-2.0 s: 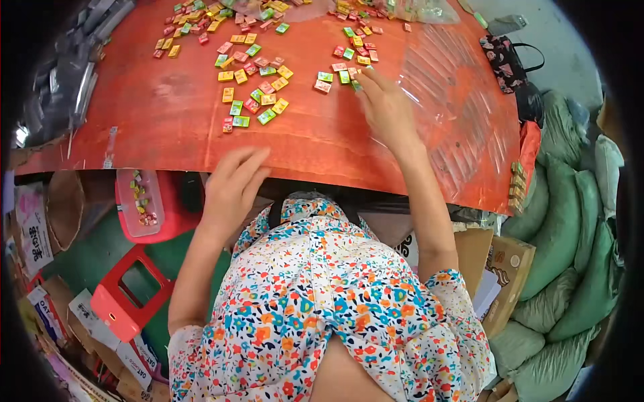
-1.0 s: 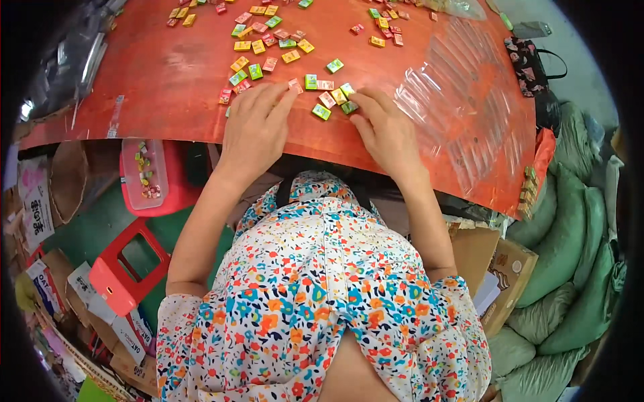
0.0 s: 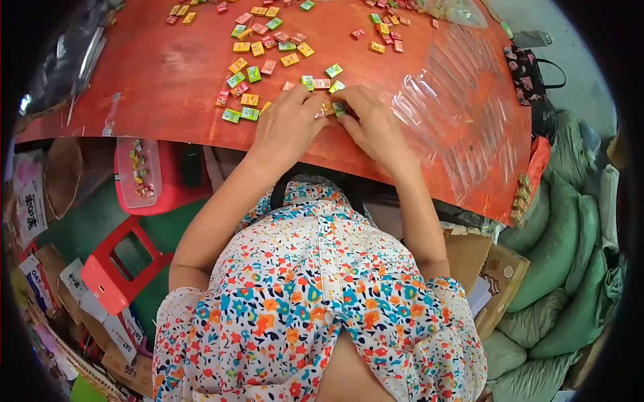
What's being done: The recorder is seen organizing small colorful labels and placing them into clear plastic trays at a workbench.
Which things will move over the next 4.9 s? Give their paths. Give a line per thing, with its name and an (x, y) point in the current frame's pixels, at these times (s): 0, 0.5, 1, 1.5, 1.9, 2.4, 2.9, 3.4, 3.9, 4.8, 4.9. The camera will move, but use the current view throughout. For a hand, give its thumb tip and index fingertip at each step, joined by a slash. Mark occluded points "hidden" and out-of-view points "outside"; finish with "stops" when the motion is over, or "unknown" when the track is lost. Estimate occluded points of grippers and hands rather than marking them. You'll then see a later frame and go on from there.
green label: hidden hidden hidden hidden hidden (296, 124) (296, 124) (296, 123) (295, 125) (392, 129) (400, 131)
pink label: hidden hidden hidden hidden (302, 122) (306, 119) (306, 119) (306, 119) (306, 119) (405, 136) (404, 135)
red label: (357, 33) (357, 33) (361, 31) (321, 110) (310, 119) (317, 117) (317, 117) (317, 117) (317, 117) (411, 140) hidden
yellow label: (327, 108) (317, 118) (325, 110) (322, 113) (321, 115) (328, 114) (328, 114) (328, 114) (328, 114) (420, 145) (418, 143)
green label: (339, 108) (327, 115) (336, 108) (333, 110) (331, 112) (339, 112) (339, 112) (339, 112) (339, 112) (426, 151) (424, 148)
green label: (336, 86) (336, 86) (336, 86) (336, 86) (336, 86) (340, 91) (350, 110) (349, 112) (361, 85) stops
left hand: (326, 123)/(320, 102) (321, 126)/(317, 106) (327, 135)/(318, 103) (311, 131)/(301, 119) (303, 136)/(296, 112) (299, 115)/(291, 98) (281, 109)/(275, 103) (292, 139)/(289, 115) (298, 139)/(291, 111) (387, 136)/(393, 123) (393, 137)/(403, 125)
right hand: (346, 113)/(340, 93) (335, 116)/(330, 95) (355, 38)/(363, 28) (331, 110)/(326, 86) (330, 121)/(325, 94) (346, 97)/(332, 80) (353, 117)/(349, 96) (341, 125)/(333, 96) (351, 122)/(343, 94) (401, 150)/(409, 132) (409, 150)/(416, 134)

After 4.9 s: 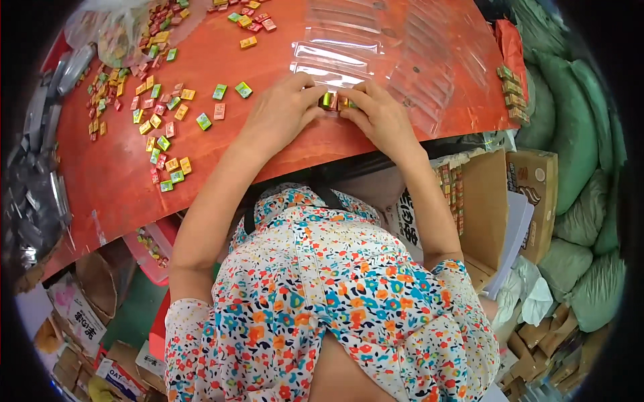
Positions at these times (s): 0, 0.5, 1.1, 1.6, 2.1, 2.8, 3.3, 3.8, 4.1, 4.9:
green label: (326, 99) (325, 102) (311, 101) (300, 107) (285, 115) stops
yellow label: (343, 102) hidden hidden hidden hidden (330, 112) stops
green label: (352, 104) hidden hidden hidden hidden (340, 112) stops
green label: (243, 89) (243, 89) (243, 89) (243, 89) (243, 89) (243, 89) (243, 89) (255, 80) (353, 111) hidden
clear plastic tray: (329, 106) (332, 105) (332, 104) (327, 103) (322, 103) (329, 101) (331, 112) (306, 111) (312, 111) (319, 114)
left hand: (320, 110)/(322, 93) (321, 131)/(320, 93) (318, 144)/(312, 96) (318, 144)/(307, 99) (307, 141)/(293, 93) (329, 152)/(324, 95) (335, 164)/(326, 105) (322, 173)/(305, 112) (324, 168)/(311, 106) (327, 168)/(311, 109)
right hand: (345, 112)/(343, 92) (329, 119)/(326, 98) (341, 109)/(339, 96) (322, 107)/(317, 96) (331, 110)/(326, 92) (353, 125)/(356, 99) (351, 125)/(353, 104) (262, 89)/(248, 76) (359, 108)/(355, 94) (356, 123)/(356, 114)

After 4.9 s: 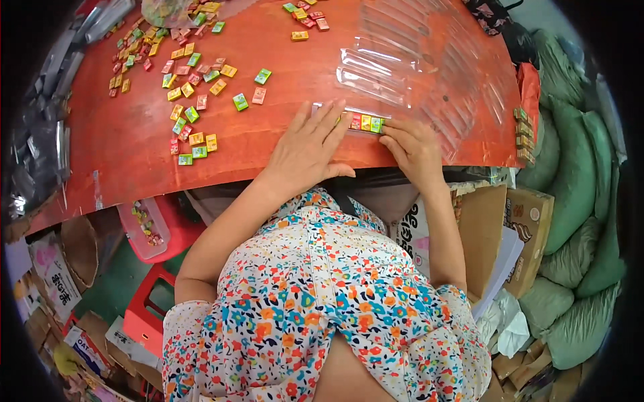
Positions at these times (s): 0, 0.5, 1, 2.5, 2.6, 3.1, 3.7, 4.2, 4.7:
pink label: (259, 95) (259, 95) hidden hidden hidden hidden hidden hidden (250, 135)
green label: hidden hidden hidden (255, 111) (255, 111) (265, 108) (266, 108) (265, 131) (266, 130)
yellow label: hidden hidden hidden (273, 123) (272, 128) (269, 137) (269, 137) (275, 122) (268, 128)
yellow label: hidden hidden hidden (265, 100) (265, 100) (272, 102) (295, 126) (297, 125) (296, 117)
clear plastic tray: (354, 121) (362, 131) (368, 122) stops
left hand: (348, 174)/(344, 114) (331, 166)/(320, 106) (303, 127)/(280, 76) (244, 131)/(239, 120) (242, 129)/(237, 116) (261, 120)/(252, 107) (256, 116)/(260, 98) (252, 139)/(248, 128) (256, 141)/(246, 137)
right hand: (383, 136)/(385, 127) (367, 131)/(366, 119) (296, 22)/outside (287, 125)/(283, 110) (285, 127)/(285, 113) (278, 105)/(262, 91) (299, 134)/(291, 113) (287, 131)/(293, 118) (302, 125)/(294, 108)

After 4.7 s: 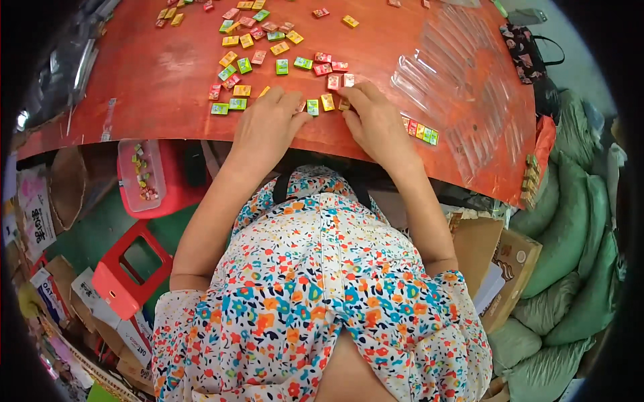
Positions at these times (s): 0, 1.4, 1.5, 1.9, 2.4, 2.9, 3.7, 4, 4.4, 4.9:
green label: (313, 107) (298, 113) (298, 113) (302, 111) (301, 109) (302, 110) (299, 109) (298, 110) (288, 115) hidden
red label: (334, 81) (310, 108) (310, 107) (312, 108) (312, 108) (312, 108) (312, 108) (309, 108) (297, 113) (405, 94)
yellow label: (327, 102) (327, 102) (327, 102) (327, 102) (327, 102) (327, 102) (327, 102) (322, 105) (308, 109) (420, 97)
yellow label: (344, 104) (334, 103) (333, 102) (335, 105) (335, 105) (335, 105) (335, 105) (333, 105) (318, 109) (422, 103)
pink label: (349, 79) (349, 79) (349, 79) (349, 71) (346, 104) (347, 105) (347, 105) (345, 105) hidden hidden
red label: (339, 66) (339, 66) (339, 66) (339, 66) (339, 66) (344, 63) (357, 103) (356, 104) hidden hidden
left hand: (300, 115)/(291, 108) (308, 125)/(298, 103) (309, 125)/(300, 102) (309, 123)/(303, 98) (301, 126)/(295, 98) (283, 127)/(274, 101) (301, 125)/(290, 103) (303, 125)/(293, 100) (307, 122)/(300, 98) (383, 99)/(381, 85)
right hand: (347, 113)/(344, 95) (337, 116)/(334, 94) (338, 116)/(336, 94) (347, 93)/(348, 74) (348, 114)/(342, 91) (348, 69)/(343, 54) (361, 109)/(349, 86) (360, 114)/(354, 89) (346, 116)/(342, 94) (411, 112)/(414, 96)

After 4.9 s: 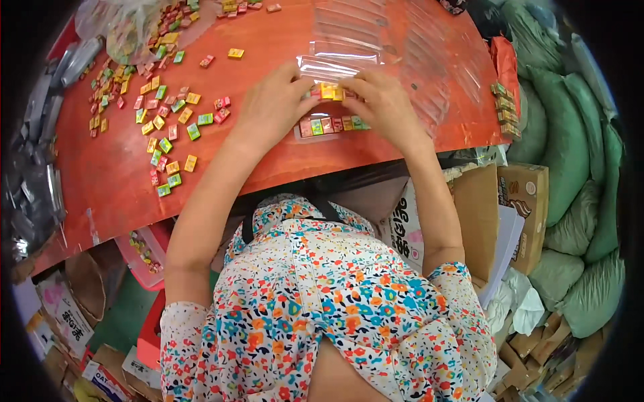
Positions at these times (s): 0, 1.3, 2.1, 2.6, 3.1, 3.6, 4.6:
yellow label: (327, 90) hidden hidden hidden hidden hidden (322, 109)
yellow label: (337, 92) hidden hidden hidden hidden hidden (331, 110)
green label: (193, 132) (193, 132) (193, 132) (193, 132) (193, 132) (193, 132) (210, 143)
green label: (205, 119) (205, 119) (205, 119) (205, 119) (205, 119) (205, 119) (209, 143)
yellow label: (190, 163) (190, 163) (190, 163) (174, 162) (170, 157) (163, 147) hidden
left hand: (301, 107)/(294, 94) (334, 148)/(323, 84) (343, 159)/(325, 100) (228, 158)/(206, 128) (208, 149)/(198, 136) (196, 136)/(187, 127) (220, 139)/(208, 127)
right hand: (335, 105)/(331, 88) (331, 133)/(336, 87) (335, 106)/(334, 72) (246, 110)/(236, 88) (240, 117)/(239, 98) (241, 108)/(225, 86) (238, 128)/(224, 112)

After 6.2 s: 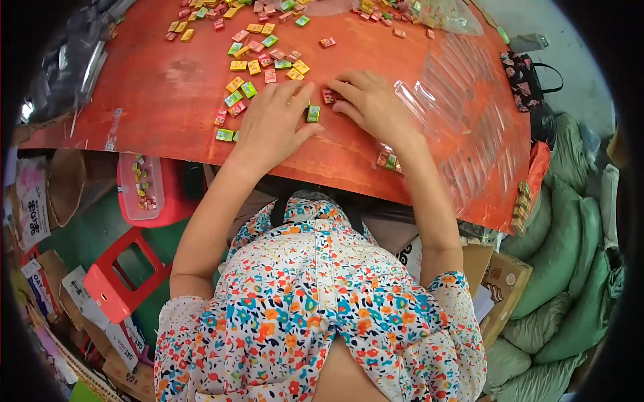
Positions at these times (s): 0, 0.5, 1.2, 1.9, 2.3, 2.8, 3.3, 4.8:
green label: hidden (306, 103) (308, 106) (295, 111) (309, 110) (309, 108) (309, 108) (299, 108)
green label: (313, 114) (313, 114) (313, 114) (313, 114) (313, 114) (313, 114) (313, 114) (325, 103)
red label: (328, 95) (337, 101) (335, 101) (305, 107) (320, 106) (320, 106) (320, 106) (309, 106)
red label: hidden (346, 99) (345, 99) (345, 100) (356, 77) (354, 74) stops
yellow label: hidden hidden hidden hidden hidden (330, 72) (340, 100) (329, 101)
left hand: (311, 124)/(311, 99) (313, 118)/(306, 97) (306, 117)/(303, 102) (298, 124)/(292, 100) (312, 120)/(308, 99) (283, 103)/(277, 90) (298, 66)/(293, 55) (300, 123)/(294, 101)
right hand: (341, 102)/(336, 79) (341, 111)/(336, 90) (342, 108)/(341, 83) (322, 111)/(321, 85) (352, 91)/(352, 73) (317, 77)/(318, 64) (344, 105)/(338, 88) (344, 111)/(339, 90)

